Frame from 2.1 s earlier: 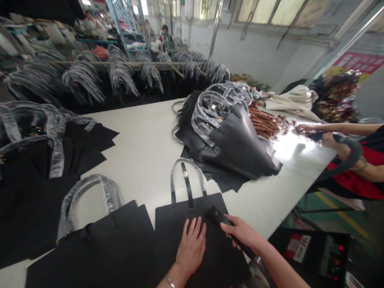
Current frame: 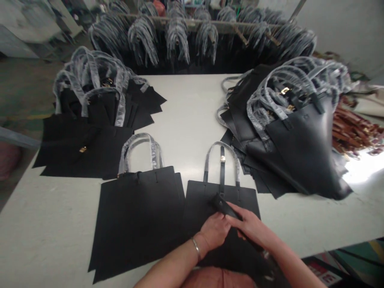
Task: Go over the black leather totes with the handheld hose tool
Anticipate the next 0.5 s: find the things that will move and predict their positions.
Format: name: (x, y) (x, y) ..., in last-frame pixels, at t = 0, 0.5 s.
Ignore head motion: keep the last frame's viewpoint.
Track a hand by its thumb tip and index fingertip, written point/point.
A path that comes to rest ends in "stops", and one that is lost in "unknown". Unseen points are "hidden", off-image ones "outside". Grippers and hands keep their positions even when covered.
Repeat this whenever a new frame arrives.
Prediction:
black handheld hose tool: (231, 213) (213, 202)
right hand: (225, 215)/(222, 203) (204, 199)/(203, 190)

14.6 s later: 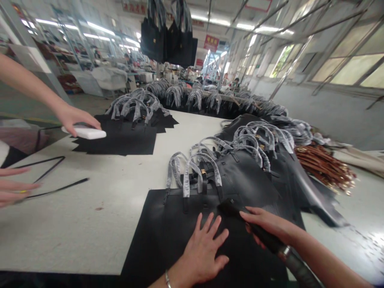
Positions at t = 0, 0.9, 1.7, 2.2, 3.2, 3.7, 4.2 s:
black handheld hose tool: (249, 223) (241, 190) (223, 210) (217, 209) (206, 211) (214, 216) (207, 212)
black leather tote with wrapped handles: (210, 240) (210, 240) (210, 240) (200, 238) hidden hidden (195, 251)
right hand: (236, 210)/(238, 215) (228, 178)/(231, 182) (212, 205)/(211, 201) (209, 209)/(212, 197) (200, 206)/(199, 199) (206, 210)/(204, 202) (202, 208)/(201, 197)

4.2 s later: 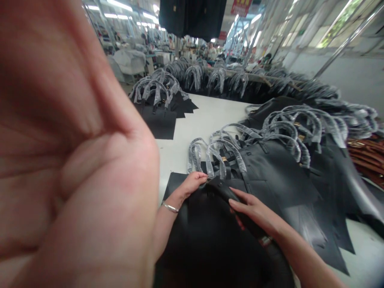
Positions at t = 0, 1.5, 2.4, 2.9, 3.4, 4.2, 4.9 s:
black handheld hose tool: (235, 204) (214, 196) (254, 203) (255, 211) (263, 216) (263, 201) (269, 207)
black leather tote with wrapped handles: (216, 236) (207, 231) (219, 220) (228, 219) (228, 219) (228, 221) (229, 222)
left hand: (208, 180)/(208, 184) (198, 193)/(200, 188) (197, 182)/(200, 176) (231, 171)/(225, 163) (234, 178)/(231, 170) (237, 189)/(236, 180) (232, 187)/(232, 186)
right hand: (230, 199)/(226, 187) (211, 196)/(210, 182) (254, 216)/(256, 193) (254, 224)/(262, 206) (261, 227)/(266, 207) (261, 213)/(255, 188) (267, 217)/(263, 195)

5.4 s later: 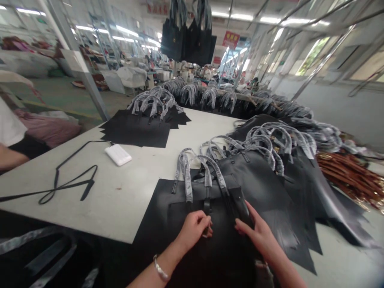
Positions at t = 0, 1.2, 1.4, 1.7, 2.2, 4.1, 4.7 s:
black handheld hose tool: hidden (233, 223) (224, 226) (213, 228) (212, 233) hidden (226, 219)
black leather tote with wrapped handles: (209, 244) (208, 250) (208, 250) (205, 250) (206, 254) (212, 240) (199, 237)
left hand: (211, 217)/(211, 226) (201, 223)/(199, 211) (185, 211)/(182, 203) (187, 209)/(185, 207) (189, 211)/(188, 203) (215, 208)/(218, 201) (211, 235)/(214, 219)

